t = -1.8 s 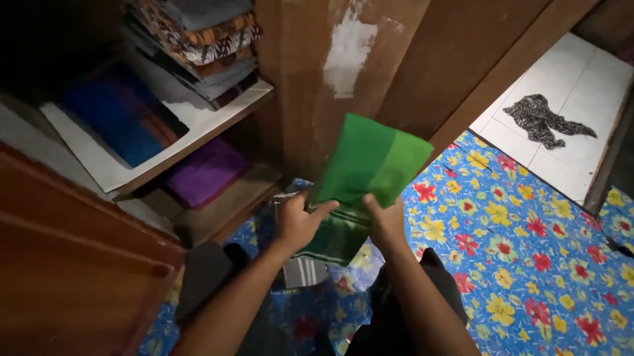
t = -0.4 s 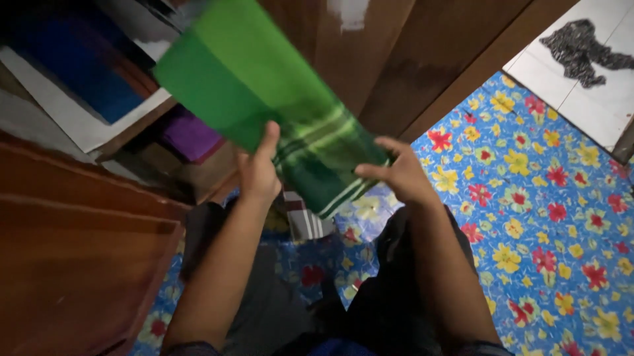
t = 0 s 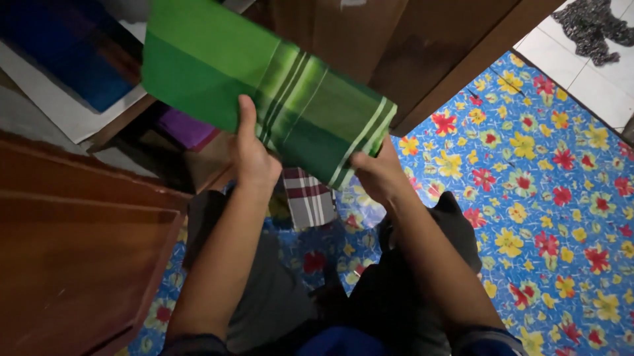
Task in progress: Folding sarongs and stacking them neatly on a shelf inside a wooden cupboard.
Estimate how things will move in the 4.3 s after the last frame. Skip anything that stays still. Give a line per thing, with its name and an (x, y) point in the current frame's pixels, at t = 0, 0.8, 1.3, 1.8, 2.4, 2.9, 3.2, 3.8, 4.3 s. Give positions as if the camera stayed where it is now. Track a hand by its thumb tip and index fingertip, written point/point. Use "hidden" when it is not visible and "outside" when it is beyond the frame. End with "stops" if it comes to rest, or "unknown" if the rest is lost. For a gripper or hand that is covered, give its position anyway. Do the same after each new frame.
green striped sarong: (267, 94) (353, 158) (343, 163) (337, 168) (338, 169) (328, 170) (323, 172) (430, 119) (420, 120)
left hand: (247, 99)/(256, 100) (349, 169)/(341, 138) (333, 147)/(323, 133) (311, 135)/(315, 138) (314, 131)/(315, 141) (297, 139)/(298, 147) (292, 131)/(274, 118) (341, 185)/(325, 169) (346, 151)/(327, 130)
right hand: (347, 158)/(352, 109) (362, 145)/(373, 120) (350, 160)/(359, 140) (349, 160)/(351, 149) (354, 153)/(353, 155) (334, 197)/(337, 151) (340, 177)/(333, 158) (483, 116)/(451, 96) (484, 107)/(467, 97)

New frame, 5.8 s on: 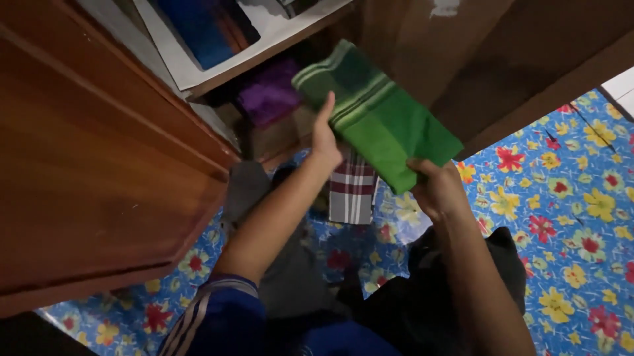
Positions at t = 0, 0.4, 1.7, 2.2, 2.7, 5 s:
green striped sarong: (374, 117) (340, 111) (208, 9) (221, 15) (233, 19) hidden
left hand: (333, 89)/(354, 96) (325, 103)/(315, 105) outside/(183, 1) unknown
right hand: (408, 160)/(414, 139) (384, 164)/(390, 145) (337, 139)/(338, 136) (339, 147)/(340, 143) (345, 149)/(345, 147) unknown

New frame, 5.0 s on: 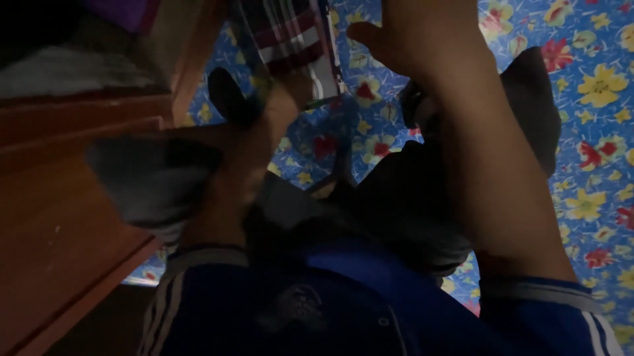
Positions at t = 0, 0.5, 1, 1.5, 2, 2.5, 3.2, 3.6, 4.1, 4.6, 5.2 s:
grey and maroon plaid sarong: (292, 42) outside outside outside outside outside outside outside outside outside outside
left hand: (302, 87)/(299, 77) outside (311, 18)/outside outside (269, 8)/outside (275, 15)/outside outside outside (337, 19)/outside outside outside

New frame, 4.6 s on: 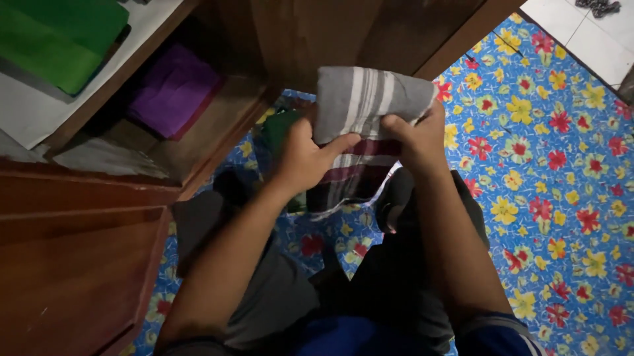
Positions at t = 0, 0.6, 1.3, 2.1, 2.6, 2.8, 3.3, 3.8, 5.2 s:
grey and maroon plaid sarong: (365, 136) (352, 134) (330, 119) (344, 110) (291, 79) (299, 91) (251, 83) (267, 83) (325, 141)
left hand: (360, 140)/(342, 111) (359, 138)/(341, 109) (312, 118)/(310, 101) (361, 159)/(333, 119) (294, 110)/(299, 102) (289, 118)/(288, 116) (228, 105)/(233, 85) (261, 114)/(247, 95) (302, 102)/(298, 96)
right hand: (378, 118)/(396, 91) (377, 115)/(381, 104) (346, 140)/(386, 77) (381, 109)/(376, 101) (320, 167)/(350, 92) (326, 162)/(352, 87) (331, 174)/(329, 146) (359, 128)/(377, 66) (334, 141)/(339, 114)

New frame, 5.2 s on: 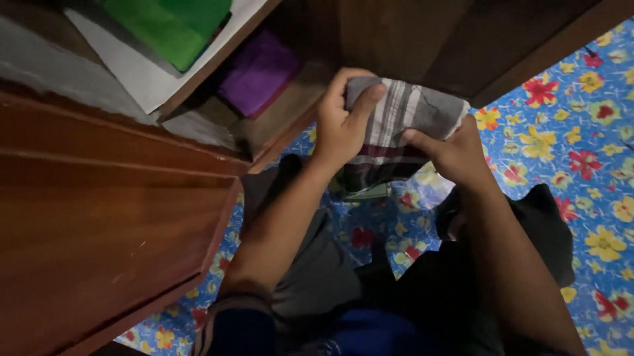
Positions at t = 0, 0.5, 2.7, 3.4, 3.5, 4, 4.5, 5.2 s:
green striped sarong: (170, 22) (169, 13) hidden outside stops
grey and maroon plaid sarong: (396, 131) (409, 114) (392, 105) (398, 140) (395, 127) (389, 127) (378, 105) (437, 110)
left hand: (379, 87)/(375, 81) (204, 53)/(150, 12) unknown
right hand: (405, 132)/(416, 104) (421, 106)/(427, 93) (400, 98)/(408, 83) (422, 101)/(476, 66) (396, 130)/(428, 85) (413, 109)/(426, 96) (382, 149)/(400, 116) (481, 97)/(451, 125)

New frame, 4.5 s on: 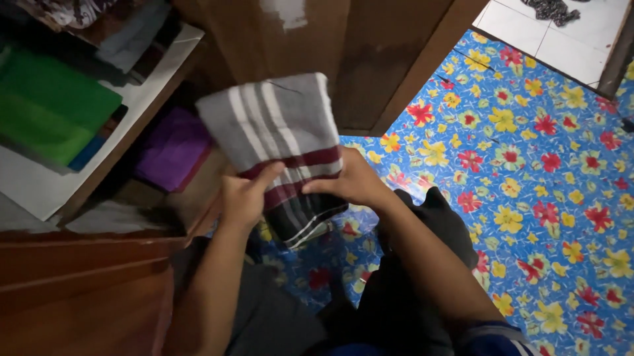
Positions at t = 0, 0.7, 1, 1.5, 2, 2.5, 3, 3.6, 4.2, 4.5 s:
grey and maroon plaid sarong: (287, 156) (338, 149) (386, 173) (402, 185) (316, 154) (377, 136) (333, 164) (329, 168) (297, 168) (302, 158)
left hand: (286, 171)/(270, 160) (348, 192)/(322, 178) (342, 220)/(354, 179) (360, 217)/(327, 163) (318, 178)/(296, 157) (332, 207)/(315, 195) (332, 190)/(310, 156) (326, 169)/(322, 162) (297, 151)/(307, 163) (299, 154)/(299, 151)
right hand: (300, 193)/(308, 162) (369, 131)/(356, 158) (383, 131)/(372, 154) (378, 144)/(359, 160) (387, 129)/(340, 113) (400, 122)/(401, 103) (362, 141)/(359, 136) (361, 135)/(361, 135) (296, 166)/(306, 113) (305, 162)/(329, 101)

